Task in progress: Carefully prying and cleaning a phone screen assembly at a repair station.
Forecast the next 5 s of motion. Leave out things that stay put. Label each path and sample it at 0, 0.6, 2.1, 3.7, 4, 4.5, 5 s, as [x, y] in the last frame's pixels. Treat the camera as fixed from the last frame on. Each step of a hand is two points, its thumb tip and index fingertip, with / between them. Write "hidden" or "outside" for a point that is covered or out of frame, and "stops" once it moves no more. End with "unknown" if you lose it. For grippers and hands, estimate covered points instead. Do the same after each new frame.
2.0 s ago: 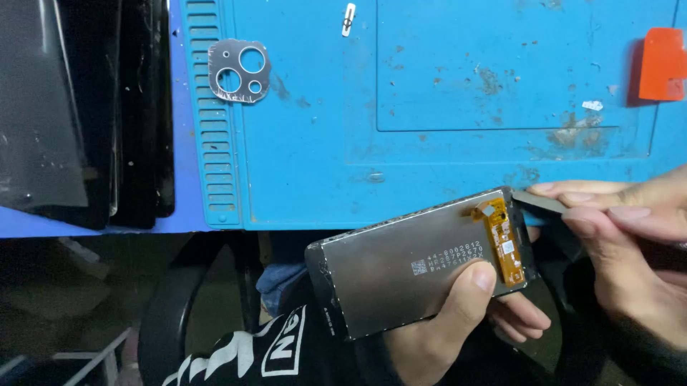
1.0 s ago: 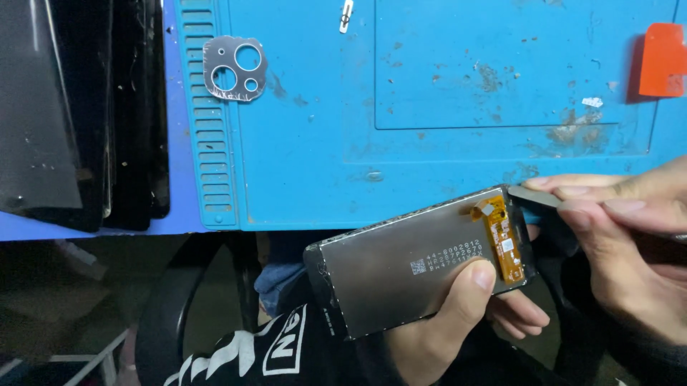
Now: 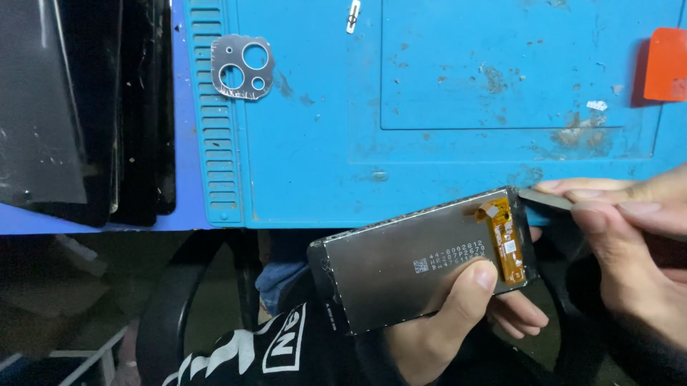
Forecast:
phone screen assembly with orange flex cable: [422, 261] [419, 258] [409, 256] [375, 218] [384, 223] [388, 230] [388, 231]
double-ended metal pry tool: [617, 216] [609, 210] hidden hidden [629, 174] [594, 213] [584, 224]
left hand: [481, 260]/[522, 240] [476, 257]/[518, 241] [479, 280]/[504, 307] [437, 232]/[486, 239] [452, 225]/[503, 236] [461, 235]/[511, 235] [460, 235]/[506, 233]
right hand: [597, 200]/[583, 202] [581, 195]/[562, 190] [628, 199]/[588, 173] [627, 209]/[631, 199] [587, 167]/[578, 162] [580, 208]/[576, 209] [569, 222]/[557, 215]

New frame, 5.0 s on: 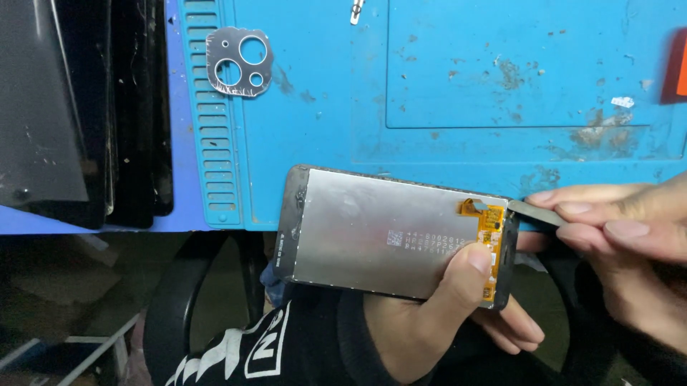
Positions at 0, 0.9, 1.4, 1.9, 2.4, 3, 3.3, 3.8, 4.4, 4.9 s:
phone screen assembly with orange flex cable: [396, 236] [394, 233] [397, 232] [397, 230] [399, 224] [399, 221] stops
double-ended metal pry tool: [606, 232] [607, 219] [609, 224] [603, 220] [646, 171] [673, 219] [671, 217] [680, 225] [684, 222] [680, 210]
right hand: [589, 229]/[577, 220] [582, 210]/[571, 212] [584, 209]/[575, 207] [573, 208]/[566, 204] [621, 174]/[610, 177] [589, 208]/[562, 202] [591, 201]/[552, 198] [592, 205]/[579, 204] [580, 203]/[552, 206] [560, 196]/[533, 197]

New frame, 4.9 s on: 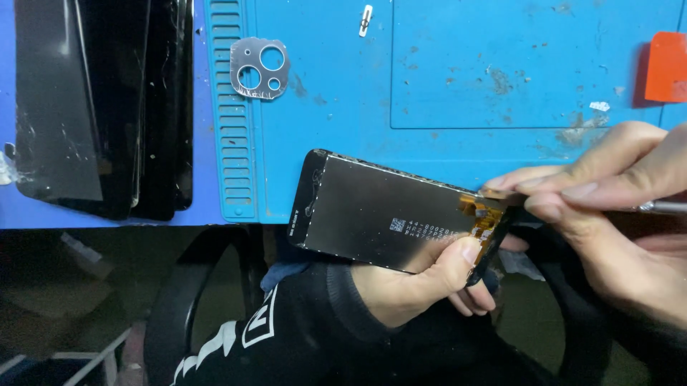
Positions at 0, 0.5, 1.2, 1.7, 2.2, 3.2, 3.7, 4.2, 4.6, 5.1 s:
phone screen assembly with orange flex cable: [401, 218] [401, 256] [402, 321] [391, 221] [400, 224] [402, 218] stops
double-ended metal pry tool: [653, 207] [627, 243] [584, 291] [623, 181] [651, 202] [644, 200] [650, 200] [643, 194] [648, 203] [652, 198]
left hand: [470, 245]/[516, 247] [460, 278]/[500, 283] [451, 340]/[475, 353] [456, 239]/[486, 228] [467, 242]/[506, 234] [471, 239]/[513, 243] [473, 242]/[516, 246] [473, 240]/[513, 242] stops
right hand: [547, 197]/[522, 198] [542, 238]/[567, 235] [490, 303]/[505, 306] [528, 187]/[554, 187] [552, 202]/[542, 204] [547, 199]/[523, 205] [563, 194]/[547, 202] [550, 190]/[538, 202] [557, 195]/[536, 203] [563, 194]/[534, 196]

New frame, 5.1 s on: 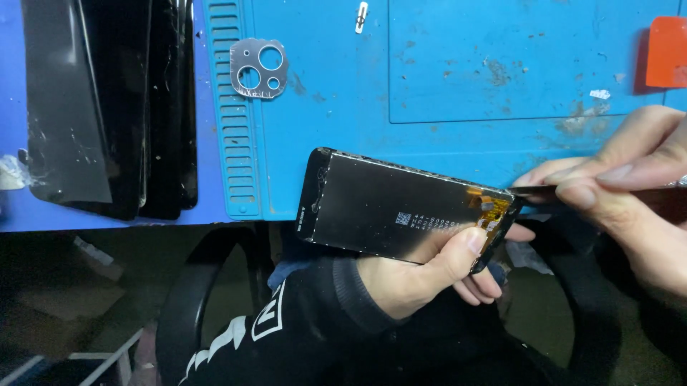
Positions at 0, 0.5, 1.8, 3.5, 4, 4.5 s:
phone screen assembly with orange flex cable: [408, 210] [405, 210] [408, 209] hidden [414, 214] [397, 231]
double-ended metal pry tool: [660, 186] [658, 174] [661, 180] outside outside outside
right hand: [568, 184]/[539, 188] [558, 181]/[538, 189] [561, 180]/[534, 187] [539, 190]/[588, 190] [661, 178]/outside outside

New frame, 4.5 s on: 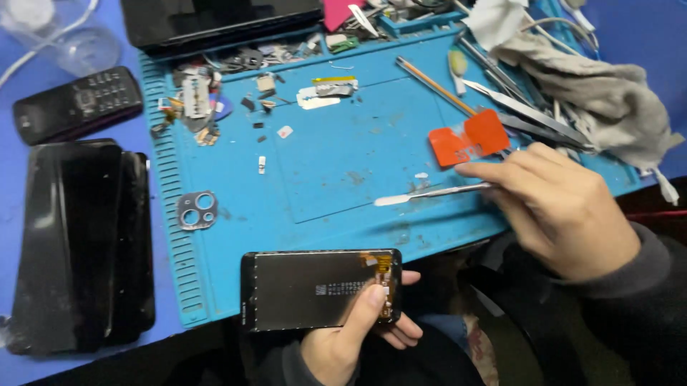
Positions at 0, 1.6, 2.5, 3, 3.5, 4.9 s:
phone screen assembly with orange flex cable: [321, 289] [351, 292] [336, 290] [330, 278] [342, 291] [326, 291]
double-ended metal pry tool: [472, 188] [434, 194] stops
dirty white cleaning cloth: [604, 96] [418, 258] [393, 287] [493, 205] [414, 253] hidden
left hand: [375, 284]/[410, 279] [410, 302]/[436, 290] [392, 299]/[420, 302] [377, 284]/[423, 278] [393, 305]/[428, 299] [379, 302]/[419, 315]
right hand: [492, 195]/[471, 170] [457, 254]/[424, 226] [420, 277]/[377, 253] [499, 206]/[485, 197] [452, 258]/[432, 252] unknown

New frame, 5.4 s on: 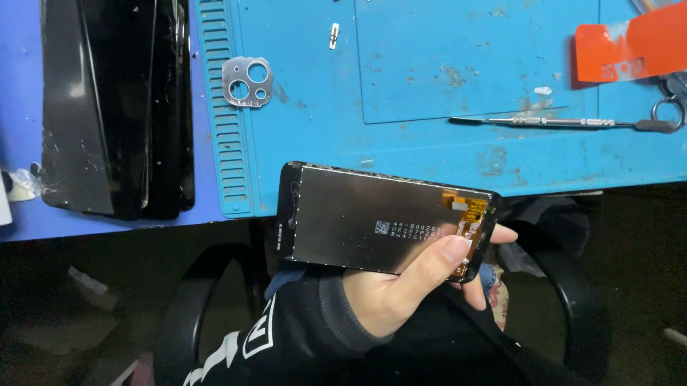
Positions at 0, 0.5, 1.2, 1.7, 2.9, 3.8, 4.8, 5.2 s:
double-ended metal pry tool: [561, 123] [561, 123] [601, 133] [563, 172] [561, 181] [577, 181] [573, 173] [569, 175]

